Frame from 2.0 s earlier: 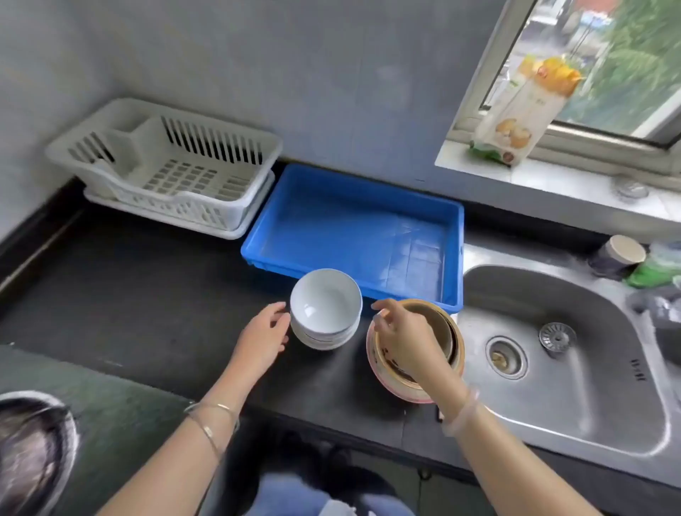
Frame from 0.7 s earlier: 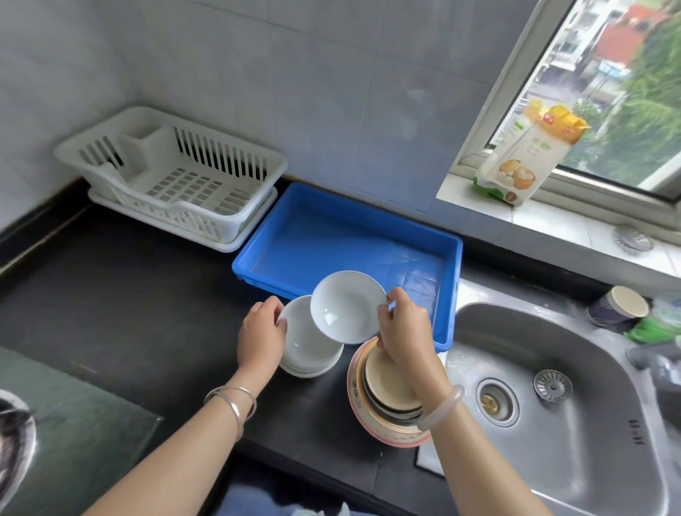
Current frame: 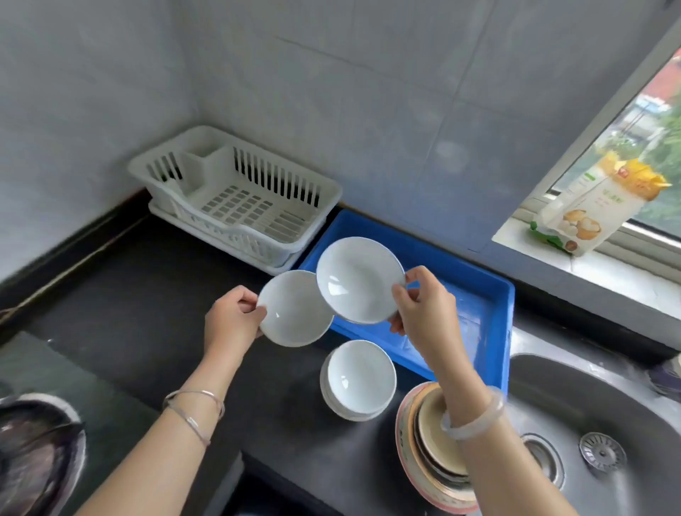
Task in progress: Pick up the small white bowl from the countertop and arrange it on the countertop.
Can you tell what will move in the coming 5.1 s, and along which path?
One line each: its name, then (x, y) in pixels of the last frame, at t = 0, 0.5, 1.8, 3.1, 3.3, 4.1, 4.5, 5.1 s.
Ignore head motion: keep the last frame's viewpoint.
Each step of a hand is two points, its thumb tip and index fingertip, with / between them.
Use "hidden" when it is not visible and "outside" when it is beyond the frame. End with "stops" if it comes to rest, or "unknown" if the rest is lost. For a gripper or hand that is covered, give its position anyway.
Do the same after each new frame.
small white bowl: (361, 280) (217, 261) (154, 247) (128, 228) stops
small white bowl: (295, 309) (145, 303) (95, 281) (79, 265) stops
small white bowl: (361, 377) (361, 377) (361, 377) (361, 377) (361, 377) (361, 377) (360, 374) (390, 357)
left hand: (260, 307)/(262, 307) (111, 322)/(106, 318) (87, 294)/(72, 297) (72, 286)/(63, 287) (111, 289)/(117, 286) (332, 364)/(331, 349) (322, 361)/(329, 354) (331, 355)/(334, 355)
right hand: (400, 286)/(400, 289) (252, 261)/(247, 256) (174, 253)/(182, 249) (147, 235)/(153, 235) (171, 243)/(163, 249) (382, 363)/(387, 363) (391, 359)/(396, 361) (420, 355)/(419, 352)

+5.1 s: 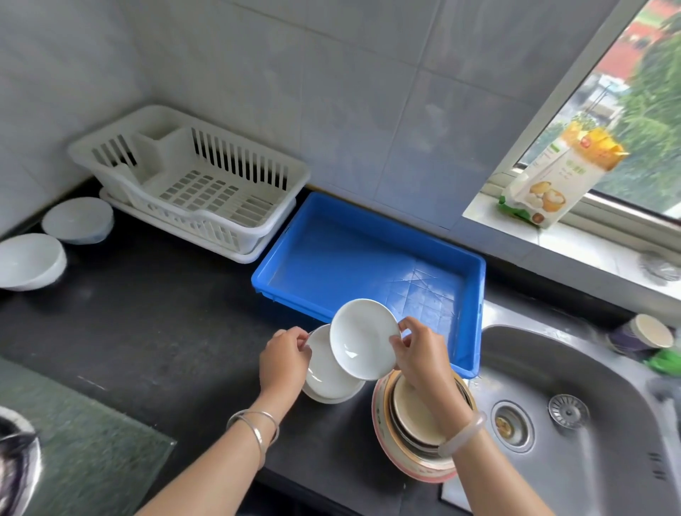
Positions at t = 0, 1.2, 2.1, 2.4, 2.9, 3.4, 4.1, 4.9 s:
small white bowl: (365, 338) (186, 281) (143, 264) (132, 253) (121, 246) stops
small white bowl: (329, 365) (115, 318) (72, 302) (68, 296) stops
small white bowl: hidden (330, 373) (330, 373) (330, 373) (330, 373) (330, 373) (330, 373) (344, 343)
left hand: (305, 340)/(308, 341) (89, 341)/(80, 335) (61, 322)/(50, 322) (58, 316)/(46, 317) (58, 316)/(46, 318) (80, 326)/(65, 323) (296, 355)/(297, 344) (299, 362)/(299, 348)
right hand: (394, 334)/(394, 332) (213, 281)/(214, 276) (160, 276)/(175, 268) (148, 267)/(162, 261) (136, 258)/(151, 255) (159, 255)/(160, 258) (355, 337)/(359, 338) (375, 331)/(372, 328)

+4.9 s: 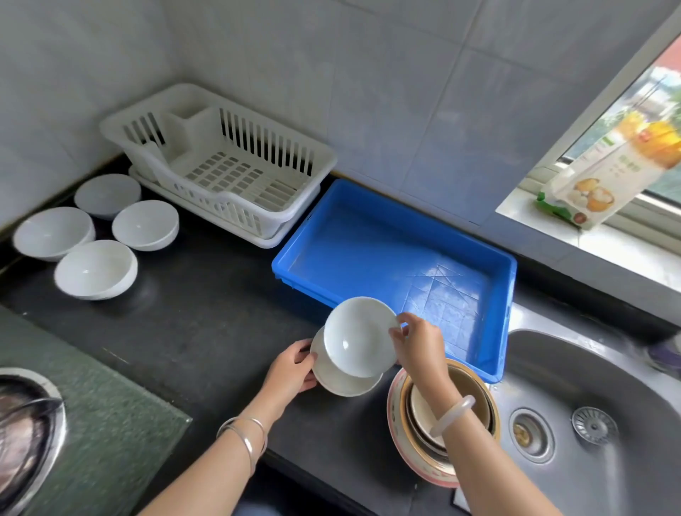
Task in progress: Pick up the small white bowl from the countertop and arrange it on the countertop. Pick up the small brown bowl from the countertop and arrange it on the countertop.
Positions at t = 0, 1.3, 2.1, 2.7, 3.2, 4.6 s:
small white bowl: (362, 336) (219, 265) (213, 265) (195, 254) stops
larger off-white bowl: (345, 368) (150, 310) (146, 310) (144, 308) stops
left hand: (316, 352)/(316, 338) (116, 336)/(113, 324) (115, 339)/(111, 330) (113, 335)/(111, 328) (159, 348)/(151, 343) (417, 384)/(421, 374)
right hand: (396, 326)/(392, 323) (241, 261)/(242, 256) (233, 271)/(242, 266) (219, 266)/(224, 260) (247, 273)/(240, 273) (496, 393)/(499, 400)

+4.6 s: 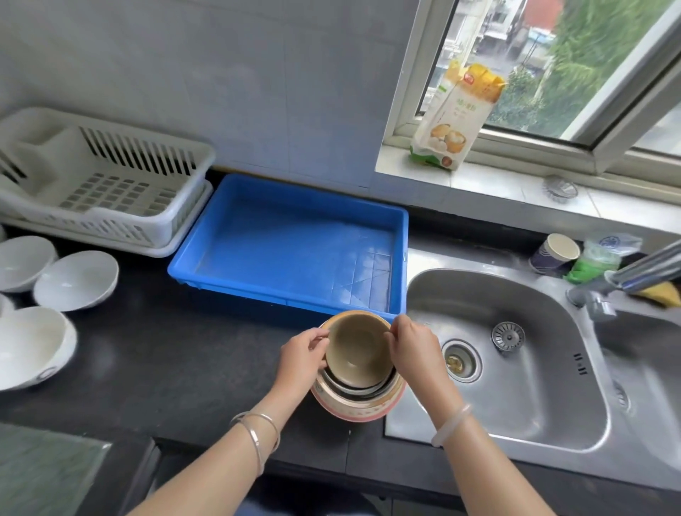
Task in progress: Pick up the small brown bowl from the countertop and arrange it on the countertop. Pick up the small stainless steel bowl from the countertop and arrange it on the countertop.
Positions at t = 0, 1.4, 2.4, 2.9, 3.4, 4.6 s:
small brown bowl: (359, 350) (252, 298) (131, 307) stops
small brown bowl: hidden (198, 332) (93, 372) stops
left hand: (322, 339)/(328, 330) (167, 348)/(165, 356) (65, 401)/(65, 403) (57, 401)/(59, 399) (45, 398)/(44, 388) (326, 343)/(330, 322)
right hand: (391, 325)/(395, 331) (284, 290)/(286, 291) (164, 301)/(163, 294) (160, 304)/(163, 296) (166, 302)/(168, 298) (383, 346)/(395, 338)

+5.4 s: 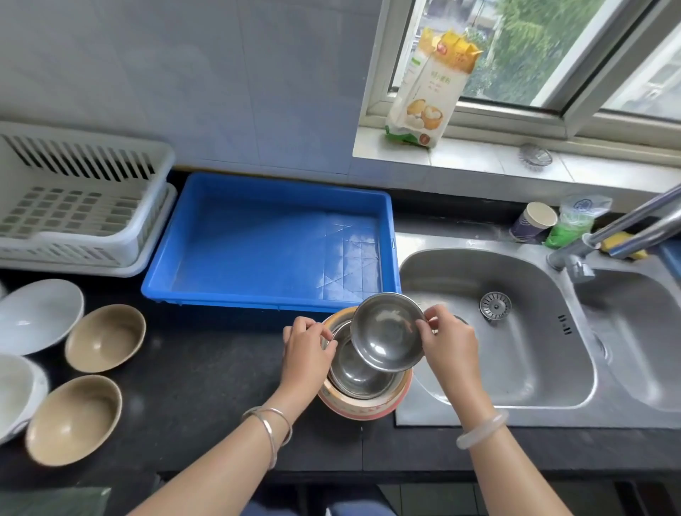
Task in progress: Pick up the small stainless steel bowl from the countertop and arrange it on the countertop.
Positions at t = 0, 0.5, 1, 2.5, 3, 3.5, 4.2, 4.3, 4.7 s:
small stainless steel bowl: (388, 332) (382, 323) (315, 305) (179, 346) stops
small stainless steel bowl: (360, 367) (353, 352) (267, 345) (165, 427) (164, 428) (155, 434) stops
left hand: (331, 335)/(329, 335) (327, 325)/(328, 335) (225, 339)/(229, 345) (108, 448)/(119, 451) (105, 446)/(116, 451) (117, 429)/(127, 413) (333, 349)/(325, 334) (331, 349)/(326, 335) (330, 348)/(328, 341)
right hand: (420, 321)/(423, 322) (412, 316)/(409, 314) (348, 294)/(345, 291) (211, 335)/(213, 330) (214, 336)/(213, 334) (243, 331)/(236, 331) (388, 355)/(399, 336) (383, 361)/(400, 336) (399, 347)/(400, 330)

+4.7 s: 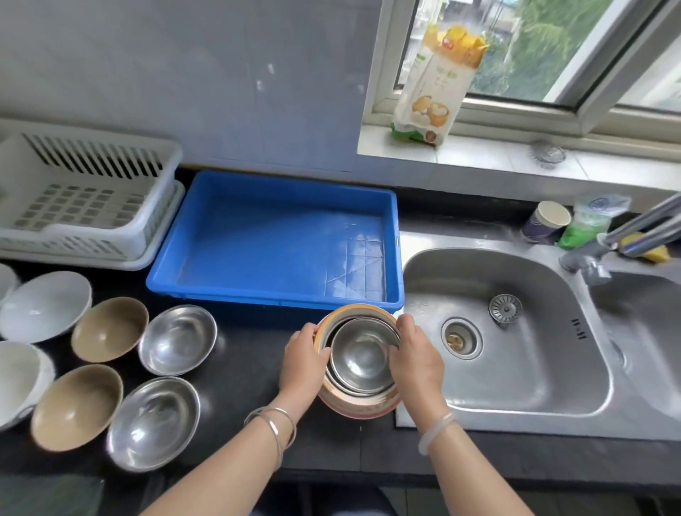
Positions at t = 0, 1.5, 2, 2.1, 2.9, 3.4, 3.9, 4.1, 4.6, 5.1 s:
small stainless steel bowl: (364, 354) (383, 343) (382, 345) (382, 346) (391, 323) (297, 314) (251, 333) stops
stainless steel bowl: hidden (355, 370) (355, 370) (356, 371) (355, 340) (266, 375) (238, 416) (242, 419) stops
left hand: (329, 345)/(327, 337) (326, 334)/(325, 329) (320, 341)/(329, 330) (325, 337)/(329, 329) (321, 317)/(317, 330) (219, 373)/(220, 370) (192, 409)/(199, 410) (196, 403)/(206, 403) (199, 396)/(213, 380) (202, 387)/(219, 370)
right hand: (400, 345)/(401, 328) (417, 334)/(420, 342) (416, 336)/(419, 342) (416, 337)/(419, 343) (423, 319)/(422, 317) (327, 301)/(329, 296) (286, 315)/(284, 313) (288, 320)/(285, 320) (288, 323)/(287, 324) (281, 321)/(281, 328)

